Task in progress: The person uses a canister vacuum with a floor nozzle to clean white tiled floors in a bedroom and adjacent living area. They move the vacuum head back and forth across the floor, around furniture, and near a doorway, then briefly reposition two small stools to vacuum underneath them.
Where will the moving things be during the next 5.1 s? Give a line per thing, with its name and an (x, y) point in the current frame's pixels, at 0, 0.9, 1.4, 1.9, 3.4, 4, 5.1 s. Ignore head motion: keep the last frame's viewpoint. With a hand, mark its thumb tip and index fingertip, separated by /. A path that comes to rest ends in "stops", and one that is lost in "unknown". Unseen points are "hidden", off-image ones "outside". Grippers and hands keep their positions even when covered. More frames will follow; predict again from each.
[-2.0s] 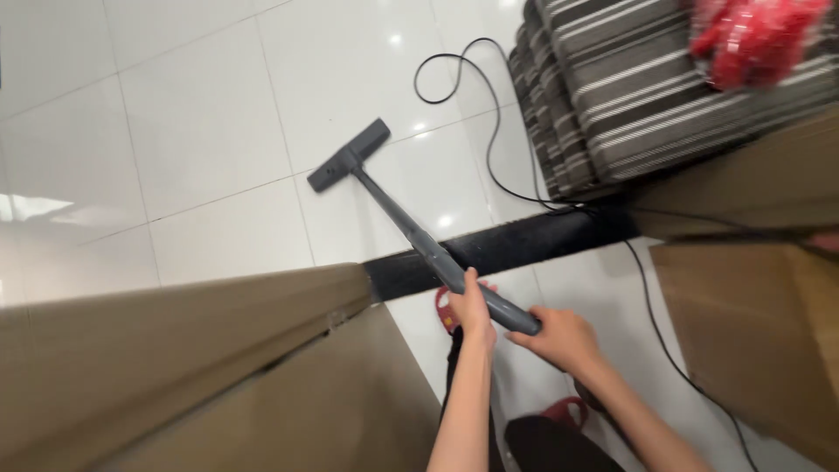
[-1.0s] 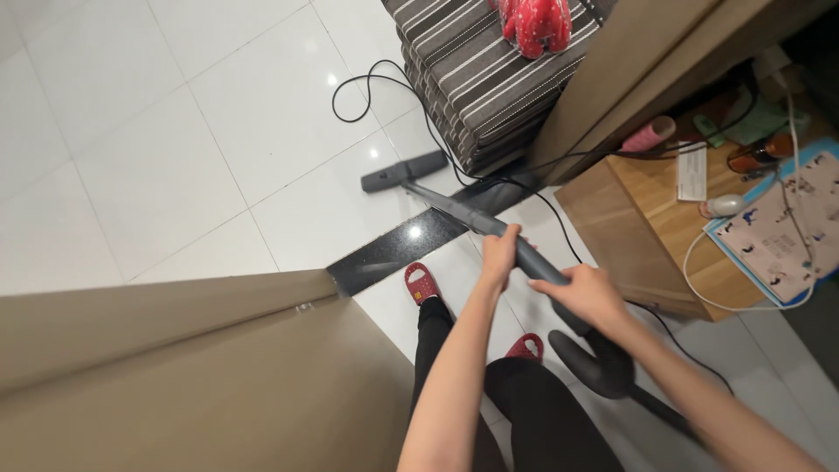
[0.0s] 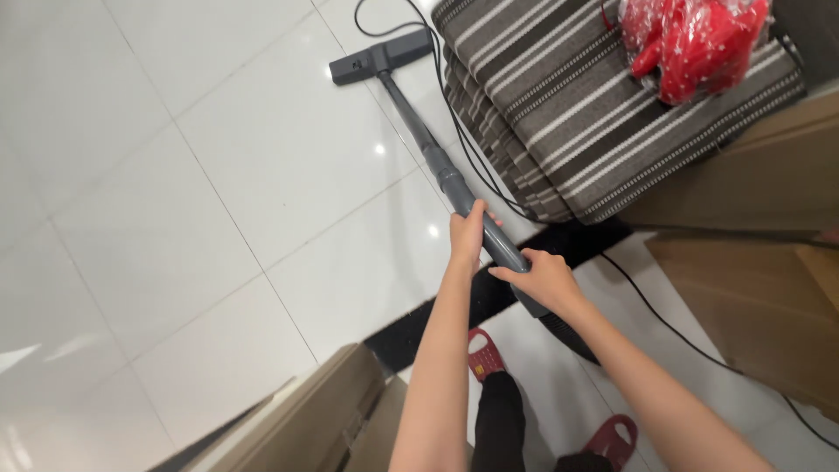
grey vacuum wand with floor nozzle and hose: (446, 173) (593, 372) (547, 333) (396, 223) outside outside outside
left hand: (488, 206)/(481, 211) (660, 405)/(652, 412) (599, 342)/(595, 355) (435, 218)/(444, 237) outside outside outside
right hand: (491, 272)/(515, 268) outside/(731, 468) (648, 441)/(669, 431) (449, 313)/(494, 318) outside/(42, 3) outside/(112, 14) outside/(229, 2)

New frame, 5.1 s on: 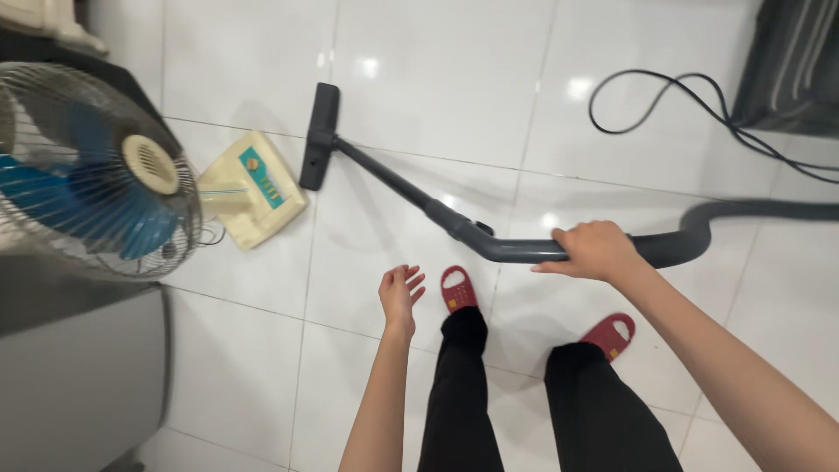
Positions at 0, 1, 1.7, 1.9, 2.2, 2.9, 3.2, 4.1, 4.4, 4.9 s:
grey vacuum wand with floor nozzle and hose: (452, 223) (607, 282) (408, 116) (406, 96) (462, 131) (789, 313) (722, 278) outside (583, 9) (648, 172)
left hand: (401, 269)/(408, 267) (650, 326)/(658, 311) (434, 183)/(432, 132) (420, 165)/(422, 115) (489, 191)/(501, 156) (828, 367)/outside (740, 329)/(770, 323) (508, 93)/(504, 42) (552, 108)/(556, 56) (639, 246)/(660, 230)
right hand: (539, 273)/(564, 247) (768, 390)/(797, 386) (469, 200)/(497, 201) (471, 178)/(495, 183) (562, 222)/(582, 221) outside outside (578, 43)/(593, 57) (612, 126)/(627, 143) (756, 321)/(770, 324)

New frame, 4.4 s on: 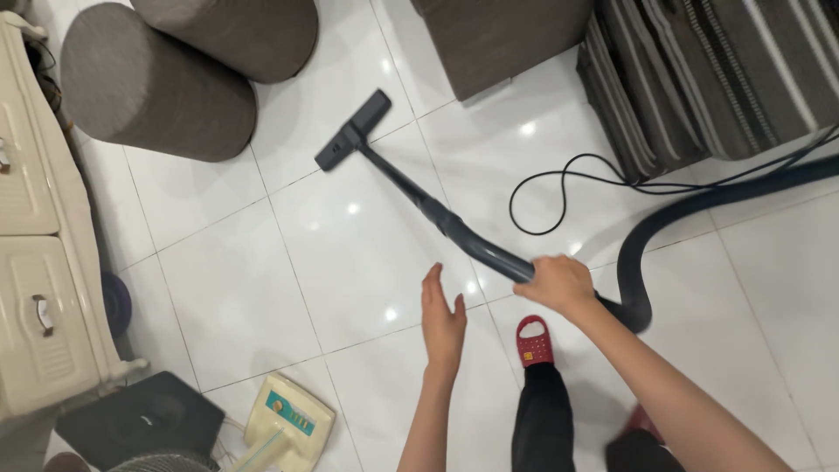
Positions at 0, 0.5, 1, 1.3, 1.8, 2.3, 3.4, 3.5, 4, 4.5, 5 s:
grey vacuum wand with floor nozzle and hose: (440, 216) (573, 298) (567, 293) (445, 248) (324, 194) (403, 240) (610, 241) (607, 246) (648, 294) outside (762, 461)
left hand: (459, 299)/(438, 265) (618, 348)/(625, 324) (630, 330)/(630, 302) (493, 285)/(494, 261) (363, 237)/(354, 204) (448, 287)/(454, 262) (618, 313)/(647, 302) (621, 318)/(644, 307) (656, 359)/(680, 351) outside outside
right hand: (514, 290)/(538, 288) (748, 425)/(769, 413) (755, 385)/(780, 371) (567, 308)/(589, 301) (397, 243)/(415, 234) (491, 305)/(511, 289) (689, 371)/(704, 360) (681, 378)/(696, 364) (724, 429)/(750, 431) outside outside

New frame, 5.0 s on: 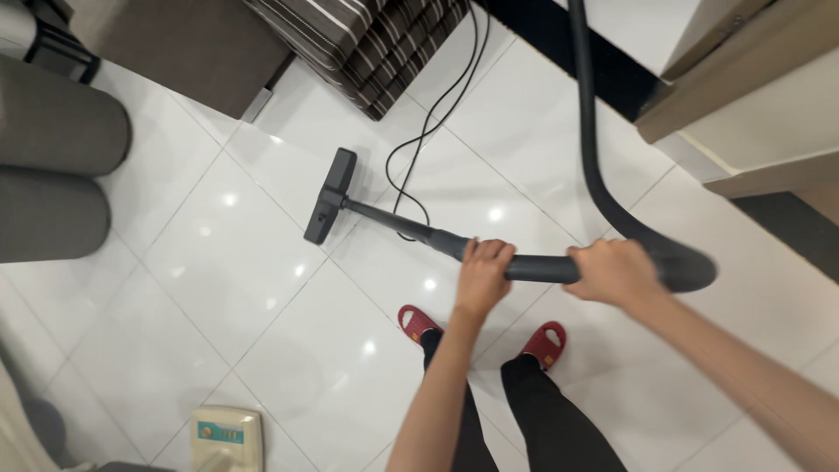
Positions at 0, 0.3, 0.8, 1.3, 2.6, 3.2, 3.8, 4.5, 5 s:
grey vacuum wand with floor nozzle and hose: (446, 243) (418, 226) (521, 269) (489, 255) (427, 286) (300, 267) (327, 291) (335, 262) (286, 310)
left hand: (503, 273)/(512, 255) (461, 265)/(464, 244) (588, 312)/(592, 290) (555, 291)/(553, 277) (485, 320)/(485, 297) (316, 323)/(311, 311) (322, 342)/(330, 340) (293, 261)/(308, 263) (212, 343)/(237, 338)
right hand: (565, 285)/(577, 263) (514, 276)/(524, 263) (665, 331)/(670, 327) (635, 298)/(646, 290) (540, 326)/(549, 317) (368, 310)/(379, 301) (393, 340)/(406, 326) (540, 152)/(598, 146) (537, 113)/(532, 124)

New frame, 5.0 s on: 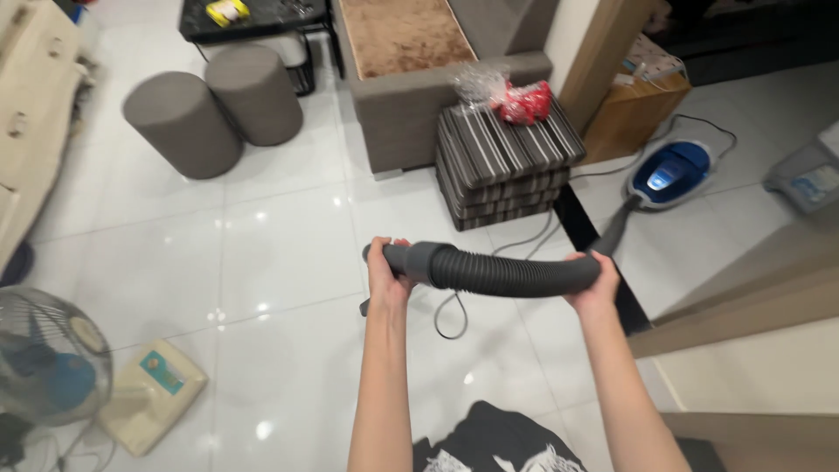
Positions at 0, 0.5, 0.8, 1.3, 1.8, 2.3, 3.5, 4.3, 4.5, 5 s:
grey vacuum wand with floor nozzle and hose: (409, 260) (253, 280) (183, 295) (275, 270) (315, 204) (289, 224) (283, 233) (422, 273) (395, 273) (305, 262)
blue and white vacuum canister: (670, 173) (598, 217) (547, 249) (562, 261) stops
left hand: (394, 239)/(390, 250) (248, 250)/(238, 258) (184, 267)/(174, 285) (253, 240)/(239, 253) (341, 197)/(347, 206) (312, 225)/(320, 243) (120, 290)/(133, 287) (250, 273)/(260, 271) (213, 287)/(223, 285) (92, 288)/(105, 286)
right hand: (590, 251)/(583, 256) (482, 321)/(468, 324) (407, 282)/(403, 288) (513, 282)/(498, 288) (362, 175)/(366, 195) (292, 254)/(310, 232) (322, 261)/(324, 247) (494, 269)/(477, 256) (462, 269)/(449, 258) (355, 260)/(348, 250)

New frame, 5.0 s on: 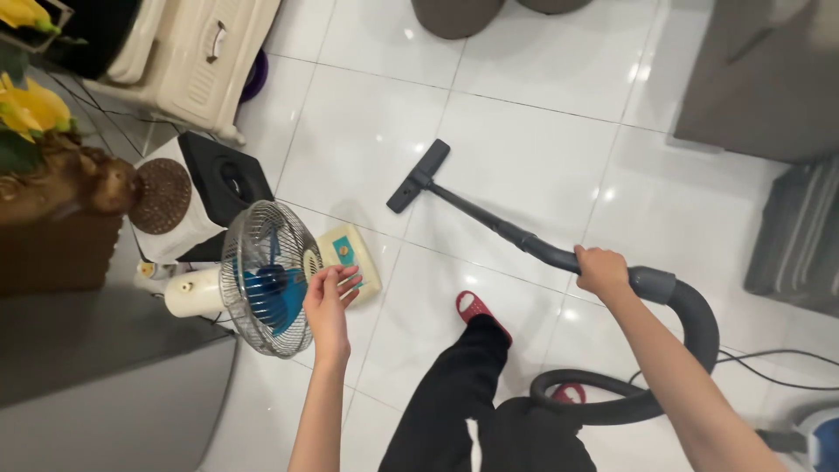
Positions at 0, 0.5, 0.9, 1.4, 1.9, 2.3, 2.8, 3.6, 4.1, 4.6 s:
grey vacuum wand with floor nozzle and hose: (519, 237) (511, 252) (649, 347) (622, 319) (484, 181) (474, 156) (463, 97) (469, 185) (469, 189) (407, 164)
left hand: (331, 271)/(342, 268) (328, 286)/(338, 281) (426, 310)/(435, 308) (390, 304)/(399, 300) (302, 195)/(313, 192) (295, 157)/(307, 154) (264, 119)/(274, 117) (319, 169)/(329, 165) (365, 214)/(373, 213) (399, 202)/(396, 177)
right hand: (584, 277)/(579, 255) (549, 297)/(554, 294) (774, 436)/(756, 410) (721, 396)/(707, 376) (518, 226)/(523, 219) (507, 200)/(518, 193) (493, 141)/(502, 139) (526, 237)/(532, 232) (538, 221)/(537, 207) (456, 197)/(452, 186)

